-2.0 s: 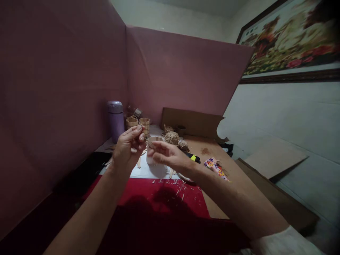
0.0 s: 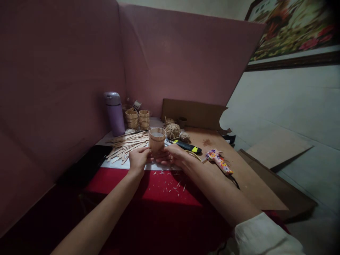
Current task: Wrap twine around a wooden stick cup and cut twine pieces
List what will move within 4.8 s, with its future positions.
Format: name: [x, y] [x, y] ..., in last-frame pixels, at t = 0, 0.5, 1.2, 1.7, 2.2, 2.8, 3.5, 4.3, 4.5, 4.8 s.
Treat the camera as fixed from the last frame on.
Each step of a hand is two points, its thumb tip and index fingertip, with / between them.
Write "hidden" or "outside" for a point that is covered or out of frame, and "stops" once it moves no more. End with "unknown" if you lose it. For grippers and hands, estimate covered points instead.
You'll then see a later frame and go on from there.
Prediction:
wooden stick cup: [157, 141] [157, 141] [157, 140] [147, 122] [155, 114] [158, 118] stops
length of jute twine: [156, 151] [156, 150] [177, 115] [173, 127] [172, 137] [173, 130] [179, 107] [169, 138] [166, 136] [170, 137]
left hand: [152, 150]/[152, 148] [152, 149]/[152, 147] [154, 136]/[147, 124] [152, 120]/[139, 112] [160, 112]/[149, 106] [161, 117]/[156, 112] [163, 140]/[159, 142] [167, 129]/[165, 133] [166, 130]/[164, 132] [170, 133]/[168, 135]
right hand: [160, 152]/[157, 154] [159, 152]/[157, 154] [177, 116]/[175, 119] [178, 128]/[177, 136] [181, 136]/[178, 137] [180, 130]/[179, 131] [188, 108]/[188, 110] [176, 127]/[177, 134] [171, 135]/[172, 142] [169, 137]/[170, 145]

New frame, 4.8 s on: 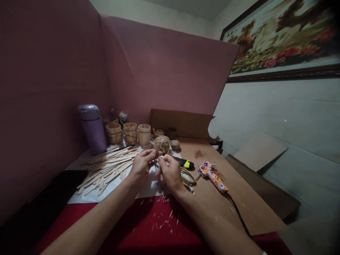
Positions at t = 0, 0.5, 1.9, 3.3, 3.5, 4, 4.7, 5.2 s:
length of jute twine: [159, 155] [158, 156] [151, 145] [146, 155] [160, 154] [158, 154] [159, 155] [162, 155]
left hand: [159, 151]/[157, 153] [160, 154]/[158, 154] [153, 142]/[152, 144] unknown
right hand: [158, 156]/[160, 164] [156, 159]/[157, 168] [152, 157]/[149, 160] [162, 158]/[161, 162] [162, 159]/[161, 161] [164, 156]/[162, 159] [161, 156]/[160, 157] [163, 158]/[162, 153]

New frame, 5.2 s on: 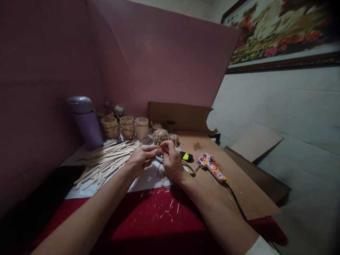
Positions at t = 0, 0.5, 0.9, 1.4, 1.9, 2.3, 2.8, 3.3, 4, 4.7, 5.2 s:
left hand: [162, 152]/[162, 148] [158, 147]/[156, 146] [161, 149]/[160, 148] [165, 156]/[159, 160] [163, 157]/[158, 162] [165, 158]/[158, 162] [163, 158]/[158, 162] [156, 145]/[155, 147] [159, 148]/[157, 151] [156, 155]/[161, 156] [159, 156]/[161, 158]
right hand: [161, 151]/[161, 146] [159, 150]/[158, 153] [159, 150]/[158, 153] [160, 146]/[161, 149] [159, 148]/[160, 150] [160, 146]/[163, 151] [163, 146]/[164, 145] [157, 149]/[152, 148] [161, 147]/[159, 149] [160, 152]/[158, 153] [163, 144]/[163, 146]

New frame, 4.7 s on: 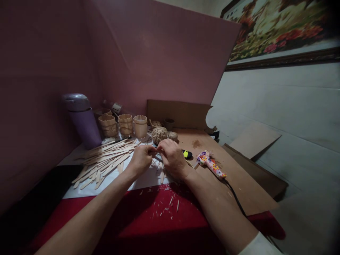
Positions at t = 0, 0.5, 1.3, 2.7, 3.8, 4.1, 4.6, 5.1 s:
length of jute twine: [157, 149] [160, 148] [159, 149] [151, 142] [142, 144] [162, 145] [155, 144] [159, 142]
left hand: [155, 153]/[160, 154] [159, 154]/[160, 155] [164, 153]/[159, 157] [149, 136]/[148, 138] [121, 133]/[121, 131] [157, 150]/[164, 145] [150, 146]/[152, 146] [157, 145]/[154, 148]
right hand: [159, 150]/[157, 151] [162, 142]/[161, 144] [159, 145]/[160, 149] [155, 148]/[150, 146] [162, 145]/[160, 149] [161, 148]/[159, 151] [164, 144]/[161, 144] [164, 141]/[163, 144]

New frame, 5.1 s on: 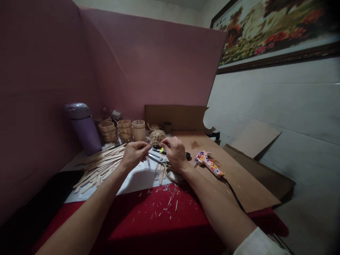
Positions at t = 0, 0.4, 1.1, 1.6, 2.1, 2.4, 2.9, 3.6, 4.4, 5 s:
length of jute twine: [156, 144] [154, 147] [156, 147] [157, 146] [151, 138] [148, 143] [147, 148] [139, 142] [127, 133] [129, 137]
left hand: [154, 147]/[152, 150] [156, 147]/[154, 151] [160, 150]/[159, 153] [162, 150]/[161, 153] [154, 140]/[154, 141] [148, 136]/[149, 138] [142, 138]/[143, 138] [128, 129]/[128, 131] [114, 128]/[112, 130] [113, 130]/[111, 133]
right hand: [161, 143]/[161, 146] [155, 145]/[157, 148] [156, 145]/[159, 146] [157, 145]/[161, 145] [158, 140]/[148, 140] [154, 144]/[149, 152] [151, 151]/[148, 154] [146, 147]/[146, 150] [134, 129]/[137, 134] [139, 135]/[142, 140]

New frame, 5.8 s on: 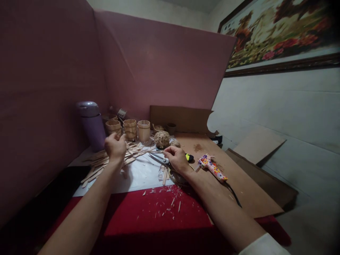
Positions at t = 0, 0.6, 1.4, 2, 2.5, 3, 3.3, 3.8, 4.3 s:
length of jute twine: [145, 149] [162, 149] [160, 149] [154, 150] [152, 147] [151, 149] [151, 149] [150, 150] [147, 154]
gold-handled scissors: [166, 164] [166, 164] [166, 164] [170, 166] [183, 170] [168, 159] [166, 158] [165, 157] hidden
right hand: [164, 152]/[163, 154] [167, 151]/[163, 150] [172, 145]/[167, 143] [181, 173]/[178, 167] [185, 174]/[187, 179] [168, 152]/[166, 164] [166, 150]/[167, 164] [163, 158]/[169, 167] unknown

